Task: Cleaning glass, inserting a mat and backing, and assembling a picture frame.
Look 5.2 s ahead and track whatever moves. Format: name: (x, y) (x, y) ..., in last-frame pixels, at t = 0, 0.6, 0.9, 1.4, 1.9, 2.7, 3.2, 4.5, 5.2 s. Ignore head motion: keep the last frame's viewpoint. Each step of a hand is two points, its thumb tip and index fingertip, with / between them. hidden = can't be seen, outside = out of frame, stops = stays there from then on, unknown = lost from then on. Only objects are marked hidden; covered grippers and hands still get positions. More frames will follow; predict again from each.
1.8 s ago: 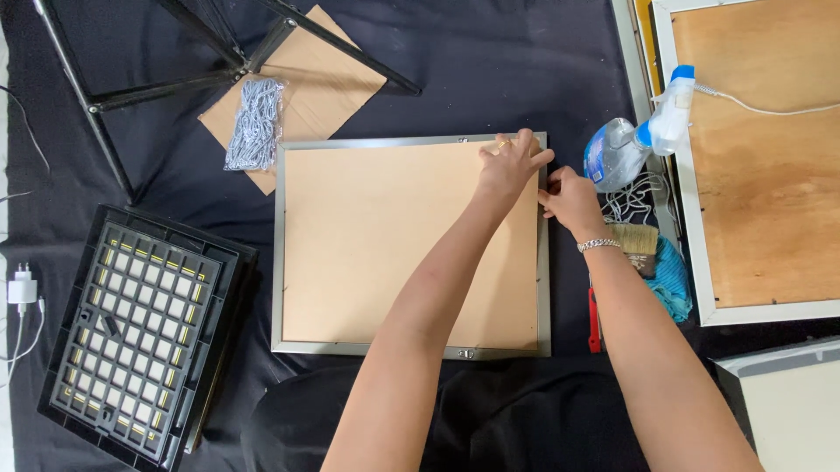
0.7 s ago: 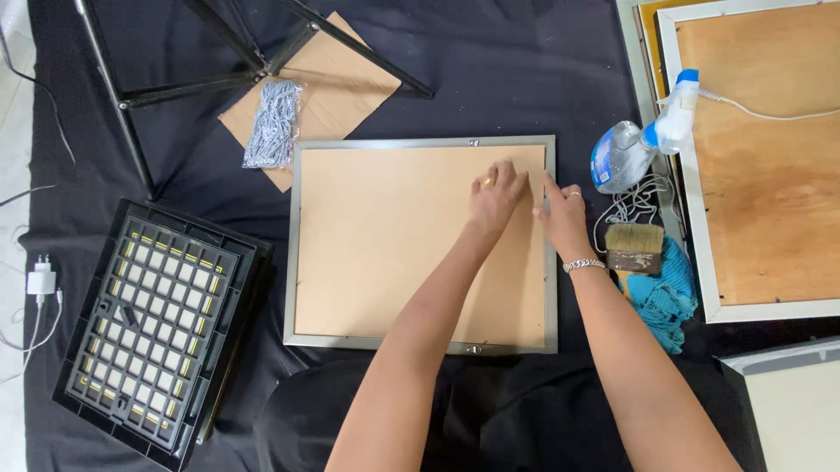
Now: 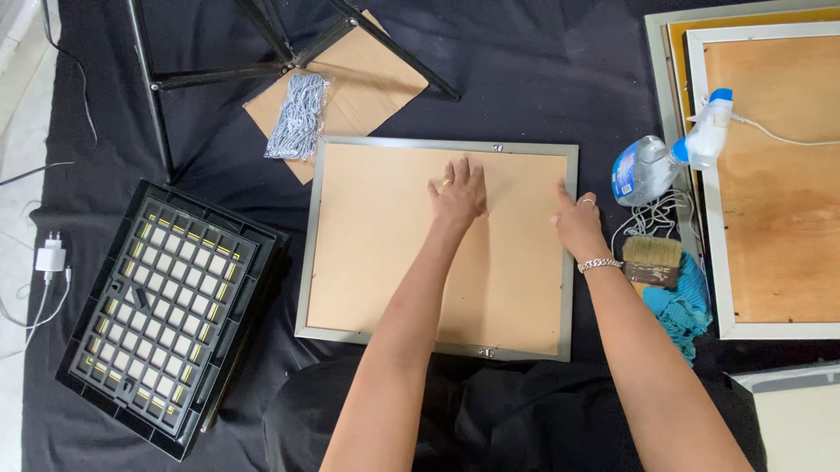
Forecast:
left hand: (484, 216)/(478, 166) (441, 230)/(439, 189) (433, 188)/(419, 144) (434, 177)/(427, 148) (432, 187)/(426, 147) (389, 174)/(365, 145) (397, 232)/(368, 172) (343, 303)/(312, 298) (352, 331)/(305, 304)
right hand: (552, 218)/(558, 182) (557, 217)/(579, 180) (520, 173)/(524, 173) (460, 149)/(451, 143) (458, 149)/(451, 143) (457, 155)/(453, 136) (451, 166)/(457, 135) (528, 343)/(539, 288) (524, 348)/(546, 308)

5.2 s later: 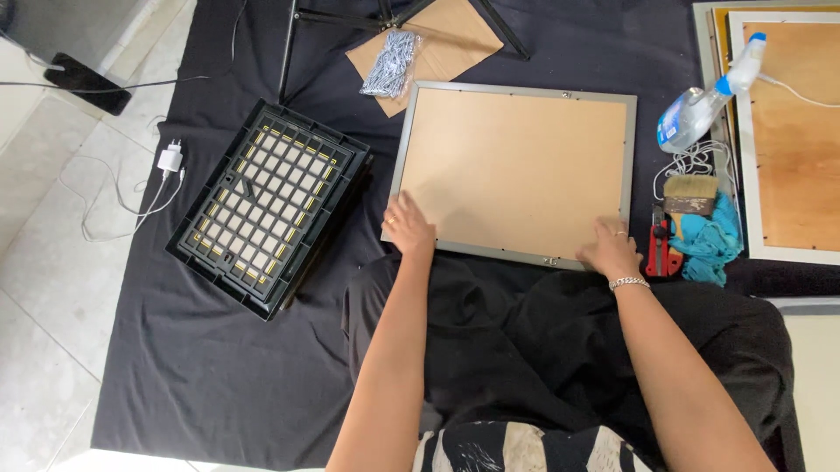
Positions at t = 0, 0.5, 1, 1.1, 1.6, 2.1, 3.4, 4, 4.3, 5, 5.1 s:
left hand: (431, 224)/(401, 190) (469, 245)/(459, 215) (552, 270)/(531, 251) (542, 290)/(521, 273) (520, 303)/(521, 299) (519, 321)/(519, 323) (502, 254)/(500, 223) (503, 254)/(496, 229) (440, 251)/(453, 216) (438, 243)/(449, 217) (437, 240)/(448, 213)
right hand: (577, 251)/(596, 222) (613, 241)/(614, 231) (622, 231)/(619, 225) (630, 232)/(625, 231) (616, 225)/(612, 218) (605, 226)/(609, 215) (552, 261)/(557, 258) (557, 265)/(561, 259) (560, 263)/(563, 259) (555, 244)/(557, 245) (575, 207)/(575, 203)

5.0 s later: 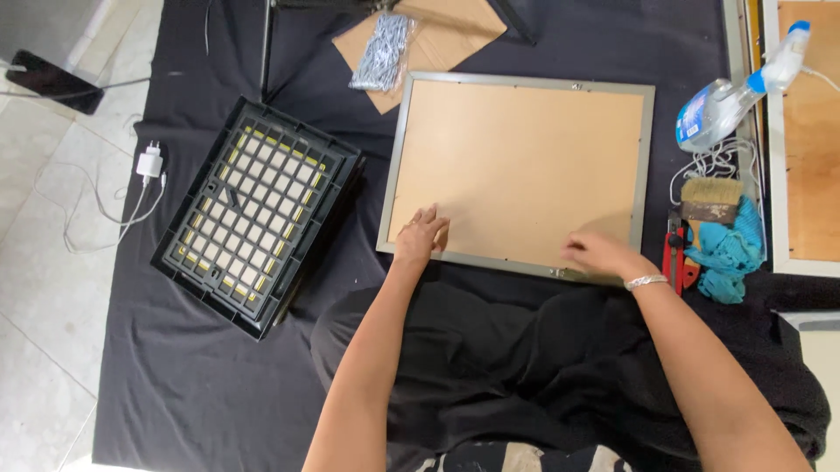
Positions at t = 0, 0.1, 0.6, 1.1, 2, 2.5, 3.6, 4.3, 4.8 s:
left hand: (436, 248)/(447, 220) (435, 245)/(446, 216) (472, 166)/(461, 145) (500, 161)/(479, 139) (503, 157)/(480, 135) (505, 155)/(483, 134) (506, 152)/(483, 130) (437, 129)/(419, 113) (431, 121)/(422, 111)
right hand: (565, 254)/(566, 253) (587, 211)/(587, 205) (631, 147)/(645, 135) (628, 143)/(642, 133) (590, 92)/(596, 82) (572, 92)/(573, 76) (483, 86)/(485, 70) (478, 81)/(479, 71) (467, 97)/(474, 63)

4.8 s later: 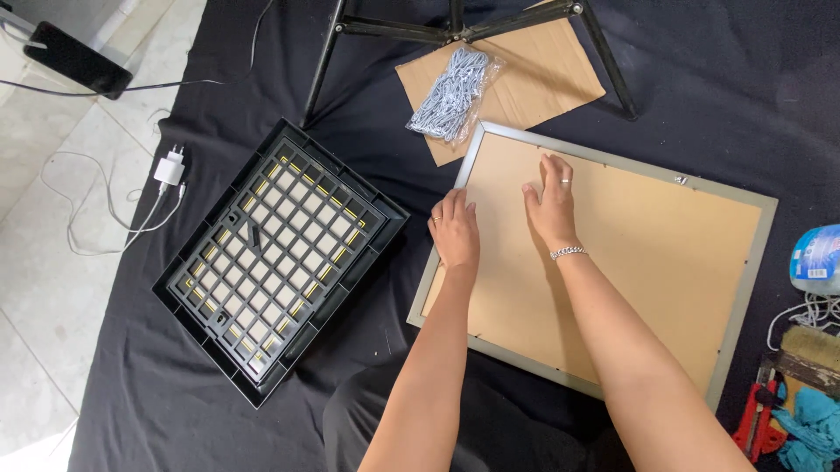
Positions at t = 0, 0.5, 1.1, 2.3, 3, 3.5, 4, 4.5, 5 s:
wide paintbrush with red-tipped wooden handle: (808, 366) (808, 366) (808, 366) (808, 366) (808, 366) (808, 366) (828, 404) (733, 416) (466, 354)
left hand: (476, 204)/(466, 190) (477, 203)/(468, 190) (459, 284)/(441, 266) (455, 278)/(446, 276) (557, 371)/(552, 352) (547, 436)/(535, 426) (543, 392)/(543, 380) outside/(588, 462) outside
right hand: (524, 187)/(541, 152) (516, 208)/(522, 177) (544, 296)/(549, 266) (530, 306)/(544, 258) (703, 386)/(705, 372) (754, 422)/(755, 421) (837, 452)/outside (721, 424)/(748, 418) (487, 356)/(492, 346)

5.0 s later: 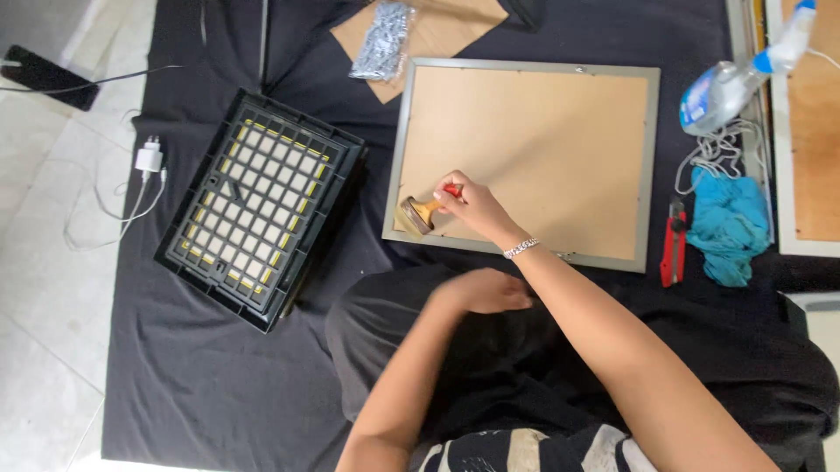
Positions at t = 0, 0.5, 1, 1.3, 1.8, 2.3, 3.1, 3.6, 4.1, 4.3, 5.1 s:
wide paintbrush with red-tipped wooden handle: (424, 210) (451, 220) (701, 234) (578, 229) (402, 213) (673, 186) (408, 158) (683, 157) (477, 125) (391, 135) (639, 88)
left hand: (528, 303)/(518, 301) (378, 208)/(370, 203) (384, 204)/(379, 199) (378, 191)/(386, 202) (356, 191)/(366, 192) (378, 190)/(380, 192) (372, 175)/(380, 183) (377, 180)/(381, 185) (386, 177)/(389, 182) (384, 178)/(387, 183) (395, 174)/(390, 171)
right hand: (437, 194)/(440, 190) (461, 202)/(460, 202) (702, 206)/(717, 217) (569, 209)/(583, 216) (407, 205)/(415, 196) (687, 174)/(696, 176) (419, 144)/(422, 143) (709, 134)/(716, 137) (469, 118)/(473, 113) (400, 114)/(406, 113) (638, 79)/(643, 74)

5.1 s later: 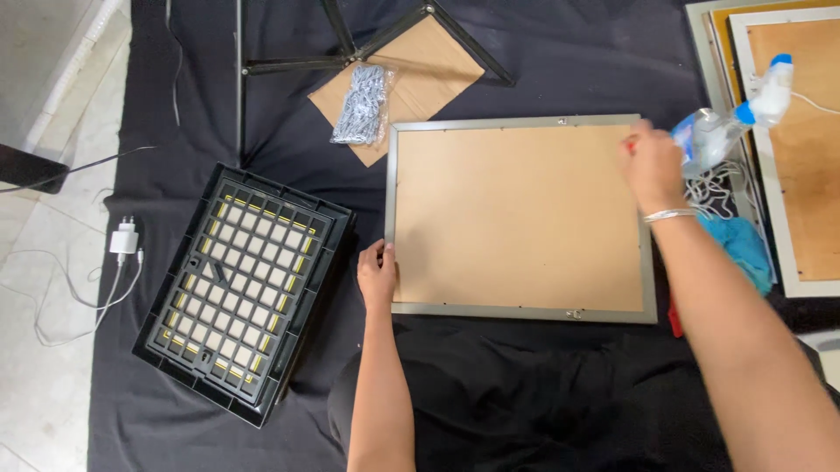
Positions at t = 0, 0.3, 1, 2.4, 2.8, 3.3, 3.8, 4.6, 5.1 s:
wide paintbrush with red-tipped wooden handle: (631, 149) (465, 150) (534, 125) (418, 155) (415, 251) (420, 287) (553, 289) (698, 274) (654, 216)
left hand: (389, 248)/(383, 244) (395, 247)/(388, 241) (393, 245)/(387, 240) (376, 238)/(386, 238) (348, 247)/(367, 239) (339, 262)/(361, 251) (348, 260)/(370, 255) (358, 257)/(376, 255) (364, 250)/(378, 252)
right hand: (631, 143)/(635, 138) (460, 142)/(463, 141) (548, 104)/(554, 105) (429, 140)/(434, 142) (423, 242)/(428, 244) (427, 276)/(428, 269) (562, 271)/(566, 271) (691, 245)/(711, 254) (656, 178)/(669, 194)

